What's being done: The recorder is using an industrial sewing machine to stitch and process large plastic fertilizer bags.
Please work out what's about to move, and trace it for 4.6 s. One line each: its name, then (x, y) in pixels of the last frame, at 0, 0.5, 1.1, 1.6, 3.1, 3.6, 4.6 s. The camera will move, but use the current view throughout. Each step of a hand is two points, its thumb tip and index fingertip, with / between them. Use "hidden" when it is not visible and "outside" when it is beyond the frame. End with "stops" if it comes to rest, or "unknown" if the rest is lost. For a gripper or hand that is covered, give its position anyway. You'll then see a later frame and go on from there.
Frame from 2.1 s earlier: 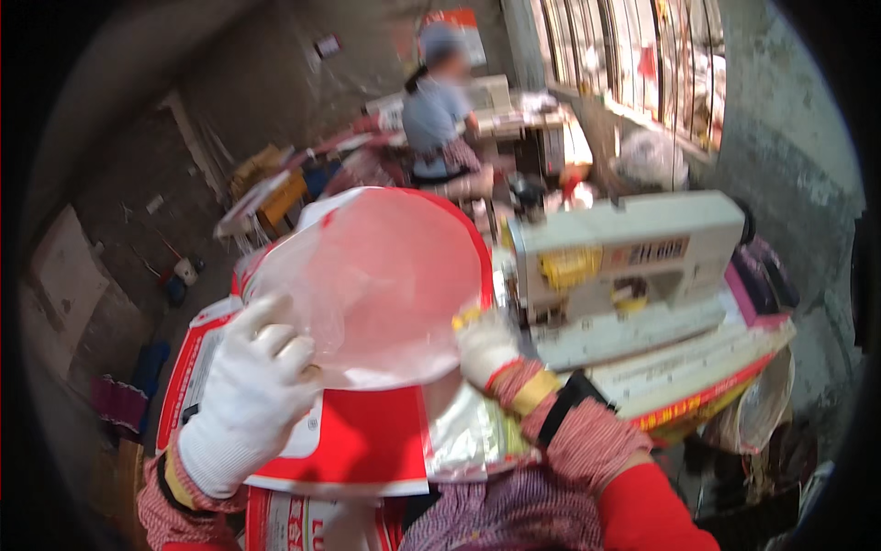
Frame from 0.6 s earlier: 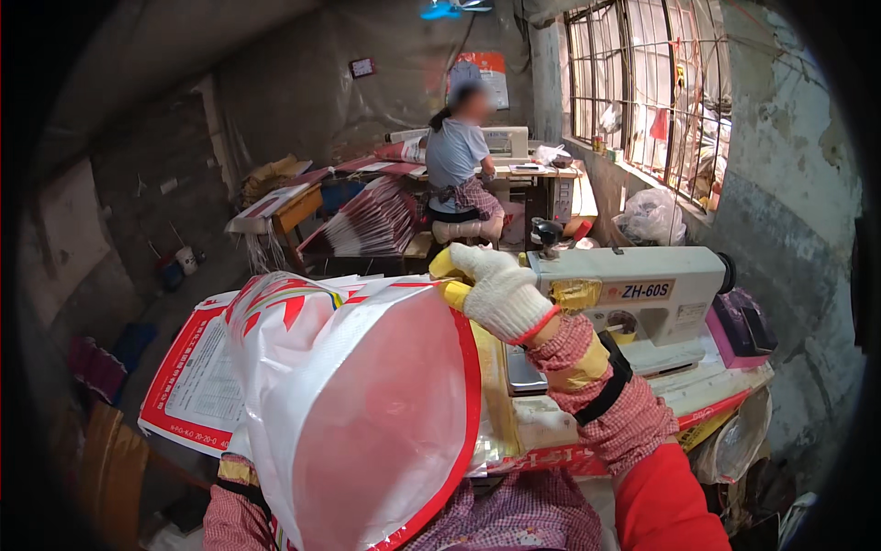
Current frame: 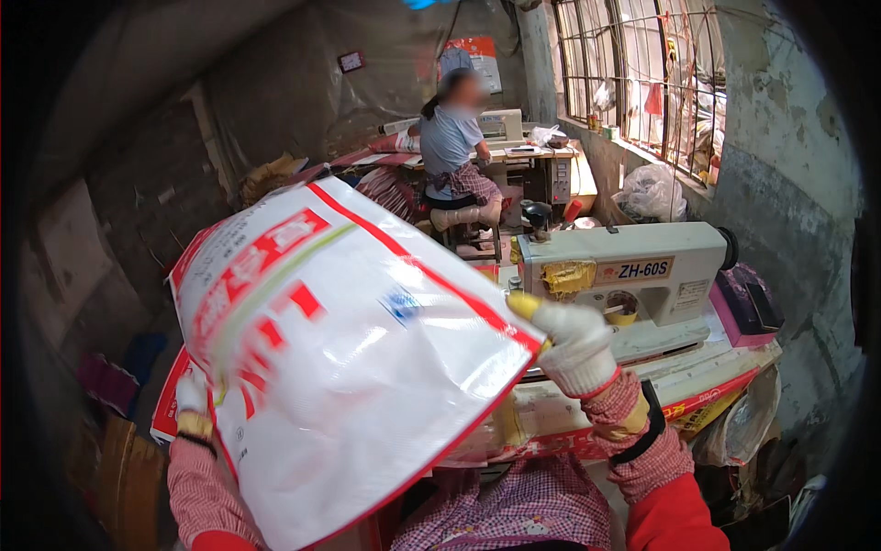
red and white LUXI fertilizer bag with clear liner: (337, 344) (351, 395) (323, 403) (315, 408) (266, 541) (300, 538) (378, 518)
left hand: (212, 406)/(213, 405) (237, 478)/(256, 472) (337, 480)/(346, 469) (331, 488)/(339, 478) outside outside (286, 533)/(278, 525)
right hand: (519, 344)/(502, 310) (507, 434)/(525, 398) (450, 441)/(481, 399) (417, 399)/(427, 376) (370, 500)/(378, 504) (405, 491)/(399, 489) (431, 509)/(422, 505)

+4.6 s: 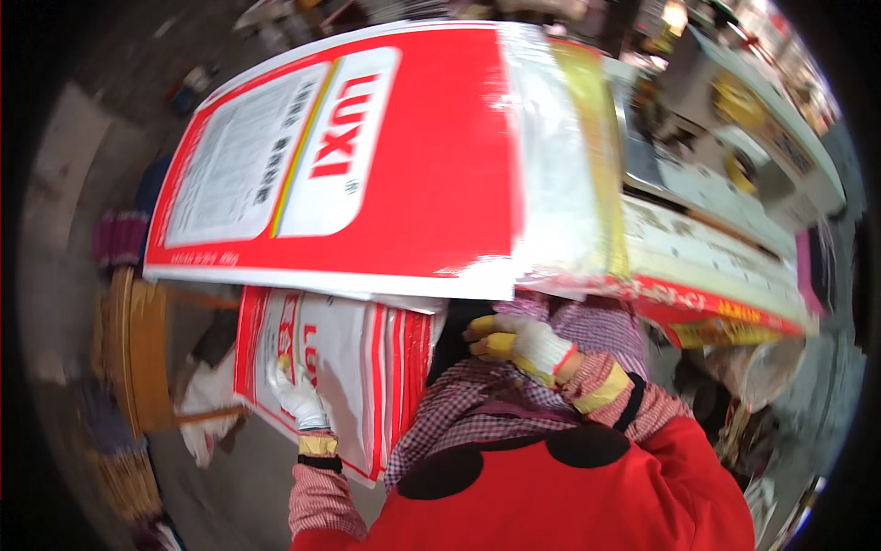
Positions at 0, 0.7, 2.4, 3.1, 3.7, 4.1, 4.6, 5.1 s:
red and white LUXI fertilizer bag with clear liner: (351, 158) (352, 148) (347, 150) (332, 179) (332, 243) (324, 264) (354, 208) (378, 203)
left hand: (294, 364)/(285, 355) (523, 210)/(513, 189) (453, 95)/(446, 104) (457, 395)/(452, 387) (508, 177)/(554, 135) (525, 165)/(526, 161) outside outside
right hand: (484, 344)/(470, 333) (597, 200)/(578, 204) (550, 161)/(558, 167) (479, 134)/(485, 134) (457, 151)/(459, 124) (420, 244)/(418, 194) (390, 305)/(367, 243) (622, 260)/(614, 239)

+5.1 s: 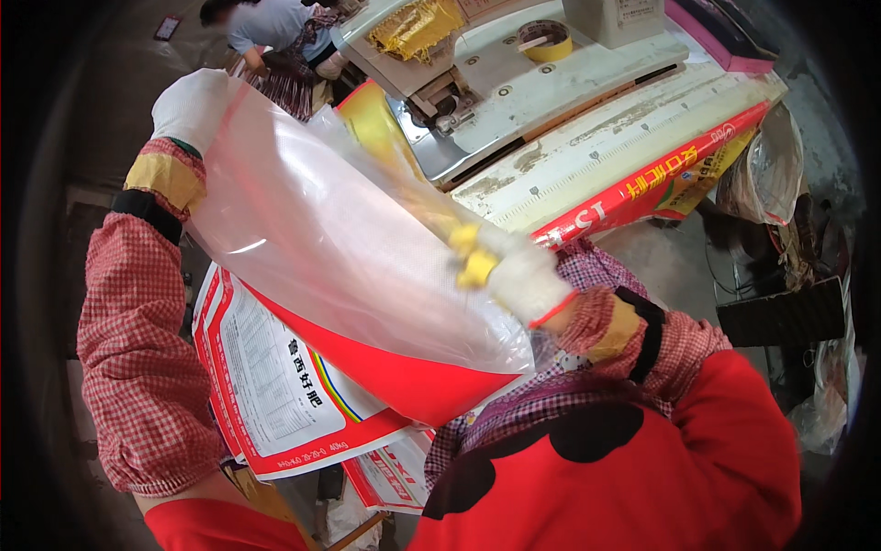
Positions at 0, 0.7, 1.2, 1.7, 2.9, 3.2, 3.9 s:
red and white LUXI fertilizer bag with clear liner: (344, 317) (350, 324) (415, 315) (418, 289) (396, 259) (388, 191) (340, 223)
left hand: (222, 85)/(216, 91) (242, 79)/(233, 89) (377, 123)/(380, 112) (400, 125)/(405, 118) (410, 142)/(407, 137) (525, 304)/(546, 246) (328, 428)/(324, 421)
right hand: (466, 259)/(453, 245) (416, 262)/(427, 256) (485, 293)/(461, 264) (550, 279)/(542, 258) (441, 158)/(444, 150) (433, 157)/(435, 150) (430, 166)/(429, 159)

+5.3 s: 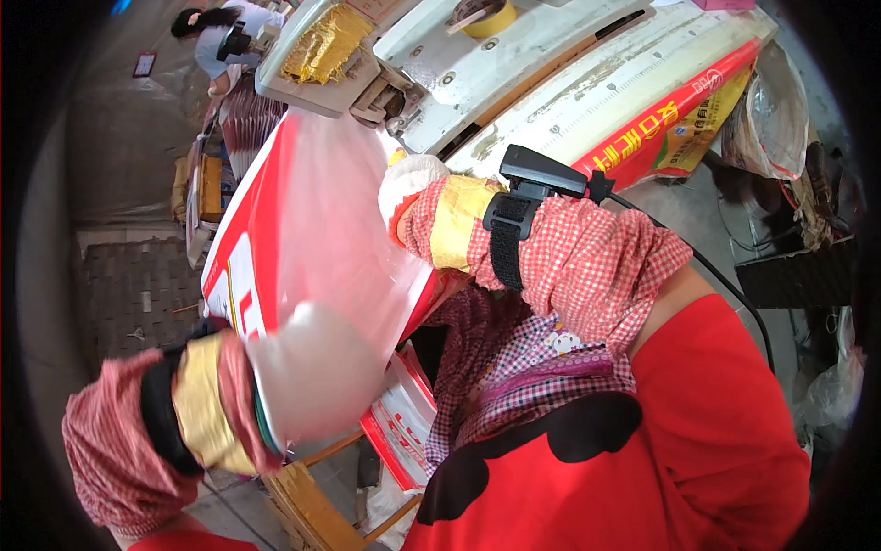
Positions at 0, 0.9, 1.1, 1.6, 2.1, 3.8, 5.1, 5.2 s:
red and white LUXI fertilizer bag with clear liner: (317, 234) (300, 237) (295, 235) (292, 214) (323, 266) (284, 322) (367, 346) (370, 349)
left hand: (357, 408)/(345, 388) (311, 365)/(332, 330) (448, 385)/(438, 359) (433, 307)/(430, 298) (300, 229)/(290, 219) (292, 447)/(302, 415) (410, 465)/(420, 447) (412, 465)/(422, 448)
right hand: (408, 211)/(409, 189) (405, 240)/(397, 231) (409, 228)/(403, 220) (406, 209)/(403, 202) (422, 200)/(422, 194) (380, 443)/(393, 429) (330, 268)/(340, 256) (326, 251)/(342, 245)

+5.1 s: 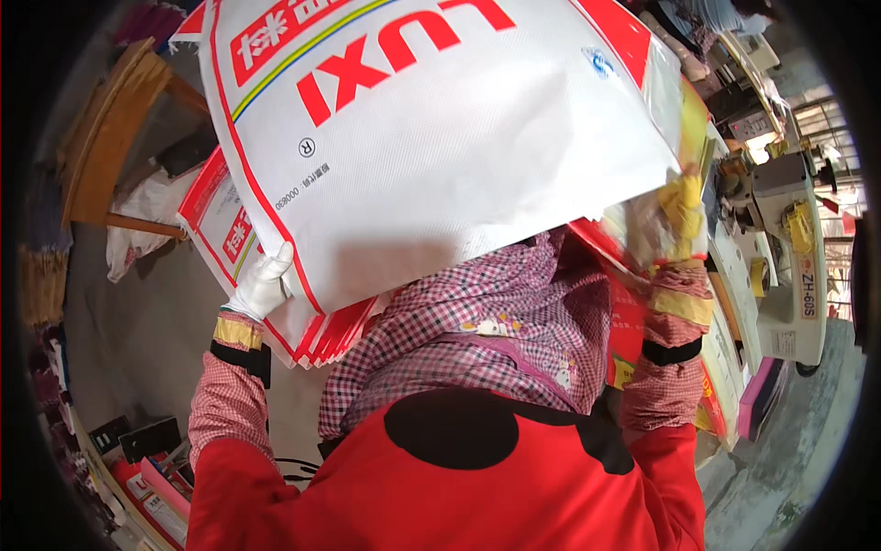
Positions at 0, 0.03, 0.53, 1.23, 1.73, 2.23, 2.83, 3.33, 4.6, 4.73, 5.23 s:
red and white LUXI fertilizer bag with clear liner: (420, 117) (414, 121) (208, 202) (255, 204) (328, 279) stops
red and white LUXI fertilizer bag with clear liner: (619, 41) (619, 41) (619, 41) (619, 41) (619, 41) (619, 41) (574, 26) (587, 21) (563, 100) (521, 97) (529, 111)
left hand: (285, 246)/(307, 240) (283, 248)/(305, 242) (264, 360)/(269, 356) (272, 320)/(272, 331) (257, 300)/(243, 298) (606, 189)/(608, 157) (615, 155)/(614, 139) (661, 131)/(647, 124) (674, 126)/(715, 133) (705, 97)/(729, 105) (684, 75)/(686, 70)
right hand: (676, 167)/(643, 145) (675, 153)/(643, 141) (407, 200)/(429, 216) (440, 200)/(421, 206) (538, 290)/(528, 257) (633, 250)/(610, 247) (649, 127)/(646, 147) (643, 129)/(643, 131) (646, 72)/(640, 53) (592, 62)/(597, 55) (573, 98)/(561, 84)

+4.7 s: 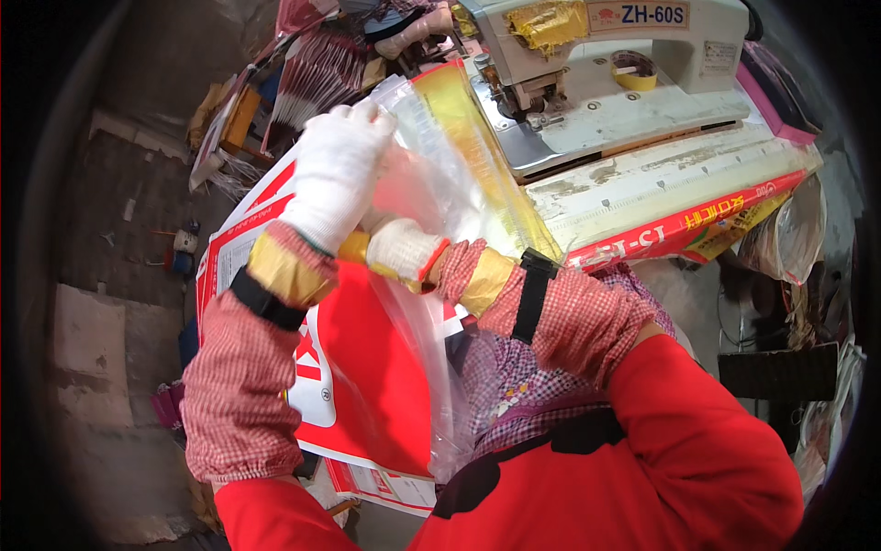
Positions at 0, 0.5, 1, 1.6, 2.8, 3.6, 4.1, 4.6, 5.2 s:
red and white LUXI fertilizer bag with clear liner: (337, 344) (347, 326) (341, 273) (380, 277) (439, 309) (457, 305) (397, 235) (366, 250) (380, 198)
left hand: (377, 154)/(385, 124) (379, 128)/(376, 123) (329, 4)/(323, 6) (365, 9)/(349, 11) (455, 106)/(469, 93) (482, 118)/(482, 111) (418, 41)/(414, 38) (567, 220)/(581, 219) (558, 387)/(557, 380)
right hand: (340, 250)/(344, 226) (358, 290)/(360, 268) (411, 357)/(396, 343) (547, 216)/(547, 179) (598, 284)/(591, 264) (602, 329)/(599, 281) (510, 153)/(507, 149) (519, 157)/(491, 127) (503, 170)/(508, 161)

